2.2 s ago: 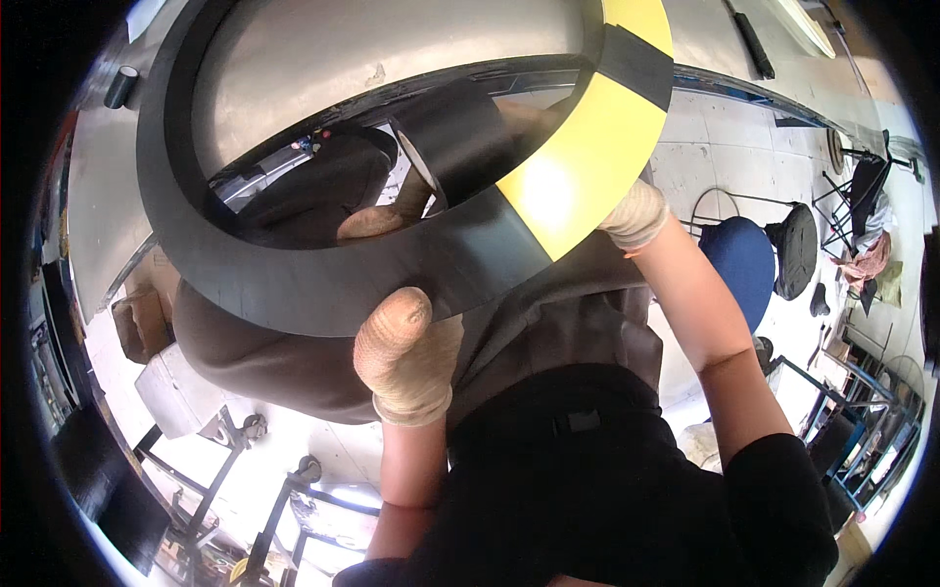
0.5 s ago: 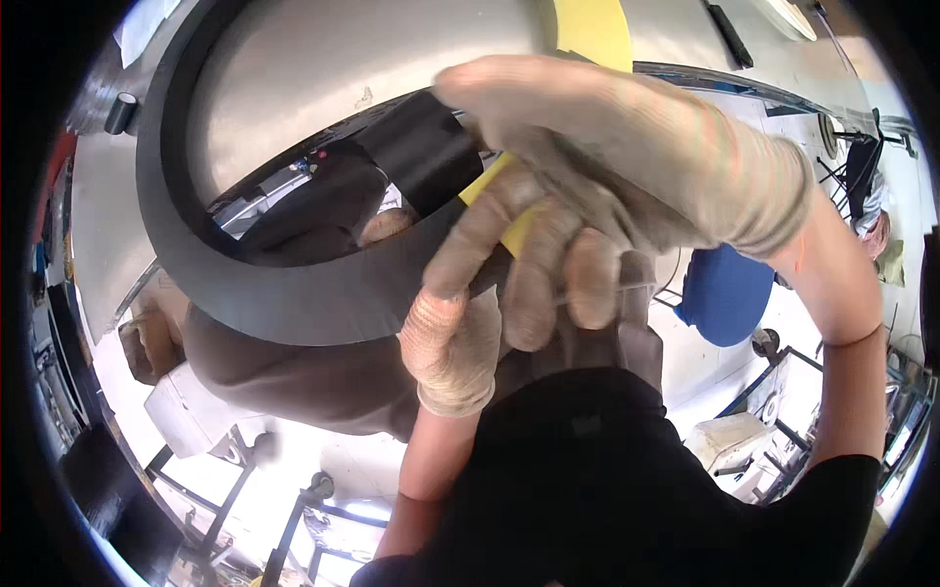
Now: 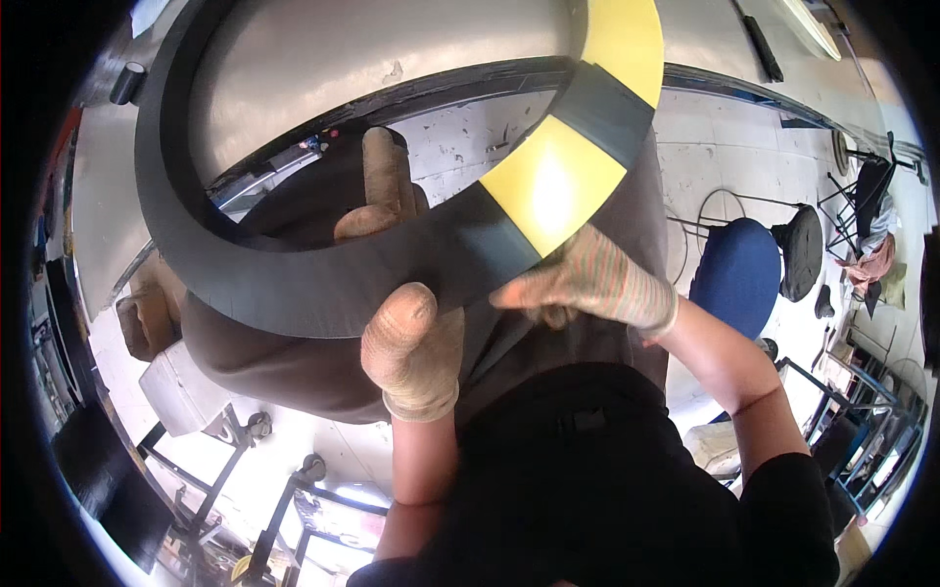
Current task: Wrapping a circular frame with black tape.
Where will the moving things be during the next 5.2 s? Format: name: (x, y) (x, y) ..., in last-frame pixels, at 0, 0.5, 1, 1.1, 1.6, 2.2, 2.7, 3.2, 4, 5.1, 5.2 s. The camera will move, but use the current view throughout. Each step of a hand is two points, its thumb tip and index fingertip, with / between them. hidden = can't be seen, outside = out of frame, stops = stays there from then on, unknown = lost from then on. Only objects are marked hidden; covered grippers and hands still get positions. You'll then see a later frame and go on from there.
black and yellow circular frame: (352, 289) (345, 298) (352, 294) (356, 286) (354, 288) (357, 302) (350, 269) (362, 272) (363, 271) (371, 272) (370, 282)
wide black tape roll: (446, 141) (444, 149) (509, 170) (590, 312) (443, 137) (448, 168) (449, 138) (532, 295) (453, 131) (501, 107) (487, 125)
left hand: (426, 306)/(378, 194) (422, 317)/(393, 201) (451, 293)/(411, 181) (435, 287)/(398, 175) (419, 300)/(389, 196) (407, 331)/(383, 218) (435, 296)/(405, 190) (431, 286)/(416, 155) (462, 281)/(482, 164) (458, 291)/(434, 187) (425, 308)/(407, 196)
right hand: (489, 299)/(494, 282) (715, 257)/(612, 221) (620, 343)/(512, 296) (594, 402)/(566, 370) (521, 179)/(495, 126) (645, 111)/(562, 122) (545, 85)/(456, 219) (512, 321)/(511, 310) (565, 42)/(489, 138) (726, 188)/(672, 190) (723, 180)/(636, 188)

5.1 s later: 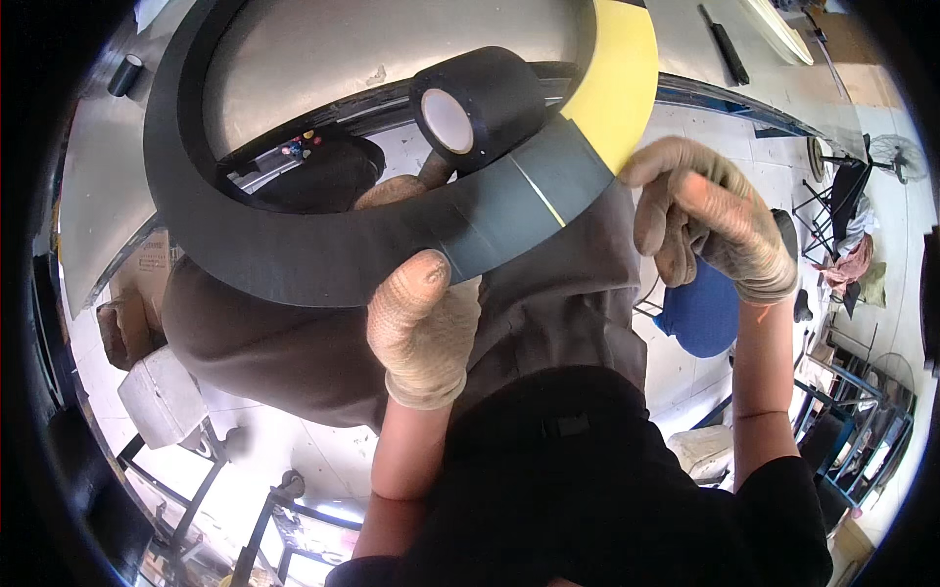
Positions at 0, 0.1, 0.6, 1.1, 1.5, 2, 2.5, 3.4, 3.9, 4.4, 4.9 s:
black and yellow circular frame: (352, 257) (351, 268) (325, 285) (342, 292) (348, 297) (327, 265) (323, 291) (329, 294) (301, 288) (288, 297) (302, 297)
wide black tape roll: (477, 106) (464, 123) (557, 359) (449, 146) (442, 148) (495, 275) (426, 144) (435, 164) (348, 171) (487, 364) (400, 165)
left hand: (435, 272)/(414, 182) (403, 290)/(388, 191) (394, 302)/(359, 196) (369, 331)/(362, 207) (442, 294)/(418, 183) (379, 278)/(343, 177) (360, 304)/(369, 202) (388, 322)/(372, 203) (304, 326)/(310, 224) (332, 303)/(327, 198) (329, 311)/(337, 211)
right hand: (689, 177)/(638, 185) (681, 163)/(602, 181) (612, 389)/(525, 367) (509, 179)/(487, 146) (610, 143)/(517, 192) (480, 301)/(489, 288) (588, 189)/(537, 173) (488, 214)/(471, 182) (632, 214)/(565, 224) (480, 413)/(460, 359) (496, 181)/(471, 142)

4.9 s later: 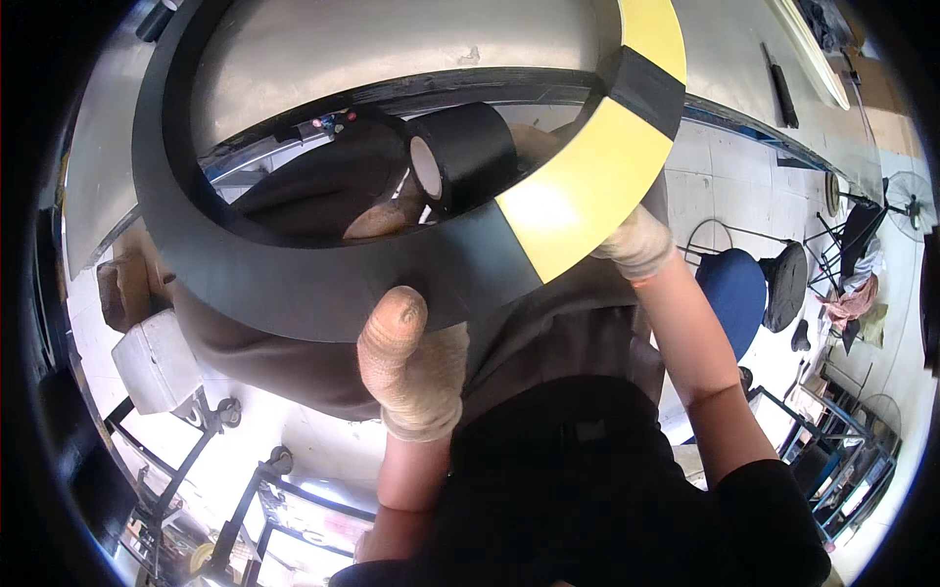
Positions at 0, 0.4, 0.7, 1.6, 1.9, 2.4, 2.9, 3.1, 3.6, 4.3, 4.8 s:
black and yellow circular frame: (352, 289) (354, 283) (350, 285) (368, 288) (365, 287) (410, 312) (406, 270) (405, 268) (417, 274) (431, 270) (433, 265)
wide black tape roll: (461, 154) (454, 154) (453, 142) (481, 138) (481, 132) (519, 184) (523, 153) (613, 216) (520, 144) (604, 184) (524, 124)
left hand: (391, 310)/(395, 195) (392, 300)/(401, 188) (410, 304)/(398, 188) (425, 335)/(398, 195) (477, 307)/(418, 145) (541, 330)/(449, 164) (510, 306)/(481, 150) (502, 311)/(473, 124) (516, 299)/(454, 154) (555, 292)/(501, 152) (550, 285)/(501, 153)
right hand: (564, 187)/(538, 141) (534, 96)/(479, 139) (538, 60)/(431, 75) (553, 171)/(530, 119) (686, 178)/(593, 111) (655, 191)/(615, 171) (592, 108)/(491, 198) (633, 242)/(562, 325) (574, 199)/(559, 161) (727, 229)/(675, 193) (561, 189)/(548, 169)

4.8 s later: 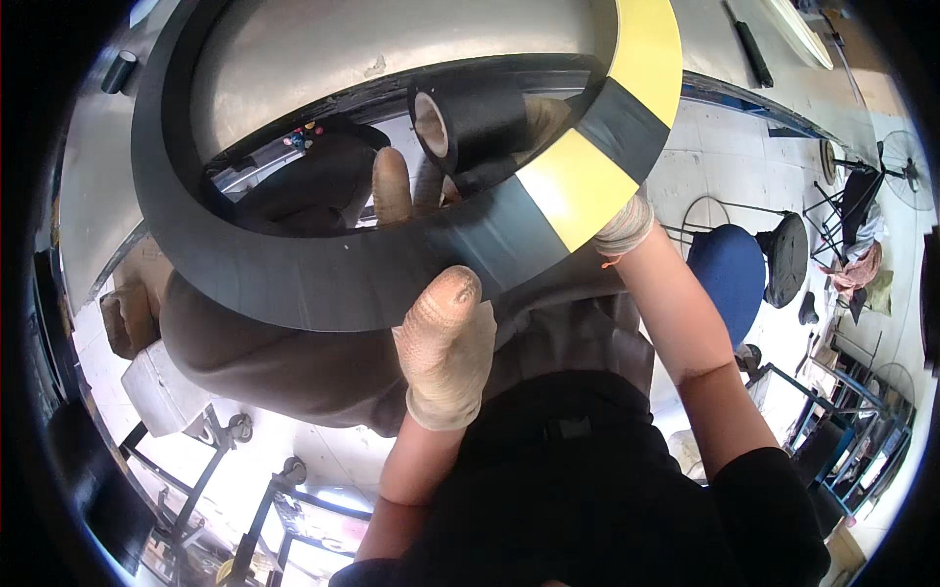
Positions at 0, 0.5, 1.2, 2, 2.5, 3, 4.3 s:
black and yellow circular frame: (360, 279) (312, 278) (317, 291) (313, 290) (310, 287) (283, 302) (277, 290)
wide black tape roll: (470, 120) (402, 142) (452, 174) (412, 144) (393, 150) (375, 156) (346, 143)
left hand: (460, 290)/(431, 156) (332, 316)/(334, 168) (380, 296)/(347, 181) (416, 283)/(422, 178) (371, 273)/(382, 167) (304, 323)/(335, 201) (285, 295)/(320, 202)
right hand: (513, 182)/(503, 162) (667, 187)/(568, 194) (481, 257)/(471, 236) (455, 5)/(410, 140) (487, 285)/(487, 257) (521, 159)/(506, 173) (495, 251)/(466, 241)

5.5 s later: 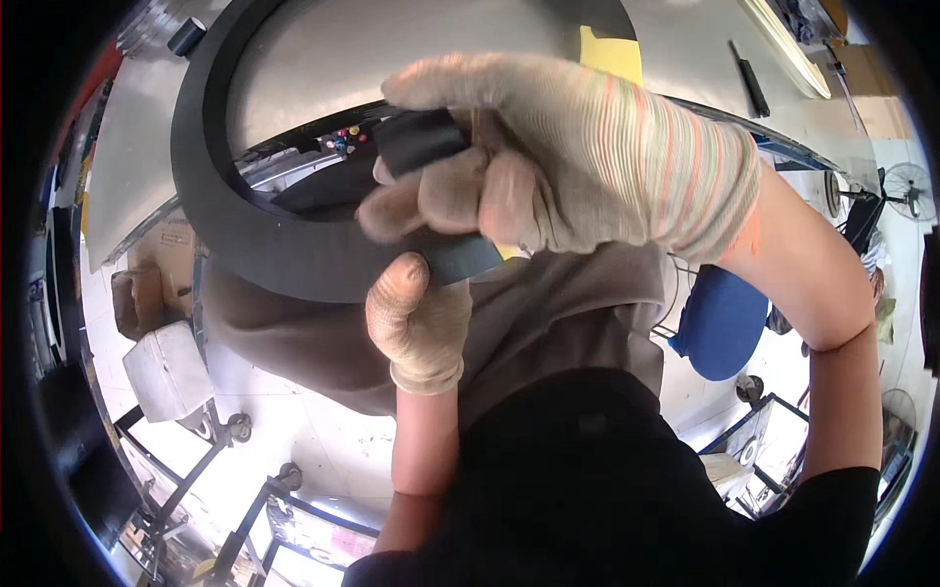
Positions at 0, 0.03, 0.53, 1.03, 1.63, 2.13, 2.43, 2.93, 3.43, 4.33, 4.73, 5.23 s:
black and yellow circular frame: (345, 263) (352, 262) (359, 260) (377, 260) (399, 199) (406, 200) (421, 217) (424, 254) (433, 243) (375, 252) (387, 250) (388, 255)
wide black tape roll: (419, 142) (422, 124) (474, 177) (453, 145) (492, 114) (634, 240) (525, 162) (519, 155) (594, 314) (450, 151) (467, 150) (489, 148)
left hand: (390, 292)/(404, 194) (387, 293)/(405, 198) (397, 270)/(400, 182) (455, 249)/(433, 178) (451, 204)/(457, 148) (465, 208)/(458, 125) (476, 233)/(467, 148) (522, 268)/(496, 185) (518, 259)/(485, 161) (422, 262)/(416, 186) (448, 257)/(422, 174) (443, 260)/(429, 183)
right hand: (473, 79)/(416, 154) (476, 63)/(409, 144) (494, 227)/(491, 210) (629, 98)/(555, 98) (656, 102)/(586, 182) (617, 306)/(566, 289) (545, 205)/(536, 192) (740, 188)/(652, 175) (577, 358)/(583, 354) (513, 121)/(441, 185) (522, 308)/(515, 290) (628, 246)/(593, 249)

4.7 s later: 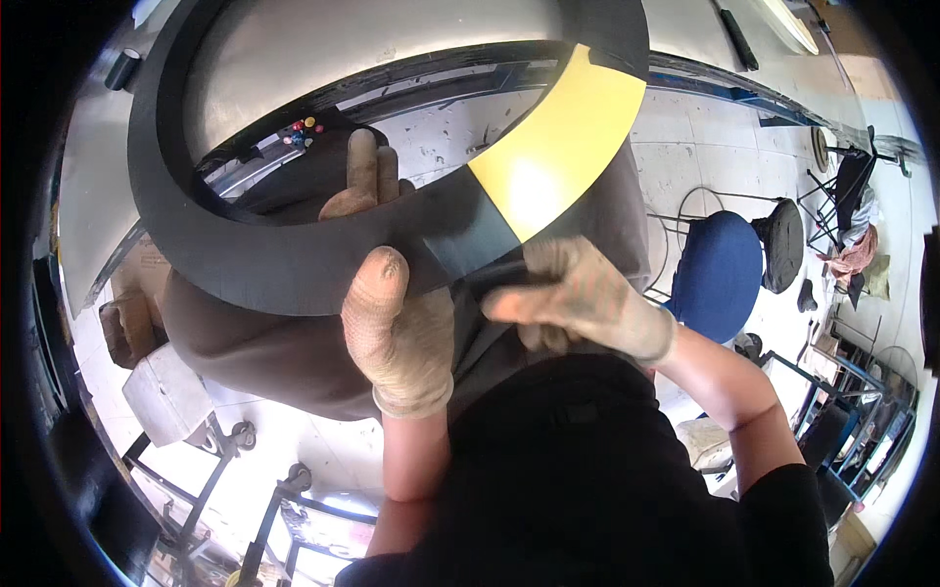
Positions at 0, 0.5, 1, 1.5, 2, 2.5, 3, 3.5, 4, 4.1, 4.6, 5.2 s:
black and yellow circular frame: (323, 266) (329, 268) (330, 261) (344, 264) (335, 274) (297, 294) (294, 298) (307, 293) (309, 289) (312, 288) (322, 295) (325, 293)
wide black tape roll: (404, 134) (429, 129) (568, 196) (453, 125) (432, 128) (364, 165) (377, 160) (389, 155) (414, 216) (530, 318) (441, 129) (383, 131)
left hand: (387, 267)/(358, 170) (383, 270)/(370, 177) (415, 252)/(382, 163) (415, 275)/(373, 164) (412, 271)/(377, 176) (353, 301)/(338, 196) (334, 303)/(317, 197) (338, 297)/(349, 199) (381, 296)/(378, 181) (384, 284)/(377, 181) (372, 308)/(386, 192) (409, 306)/(344, 156)
right hand: (489, 304)/(485, 279) (605, 224)/(566, 229) (613, 184)/(569, 181) (485, 132)/(473, 108) (603, 106)/(538, 118) (395, 106)/(358, 220) (445, 309)/(461, 285) (538, 245)/(513, 242) (493, 214)/(438, 272) (589, 348)/(540, 349) (480, 144)/(464, 136) outside/(362, 194)

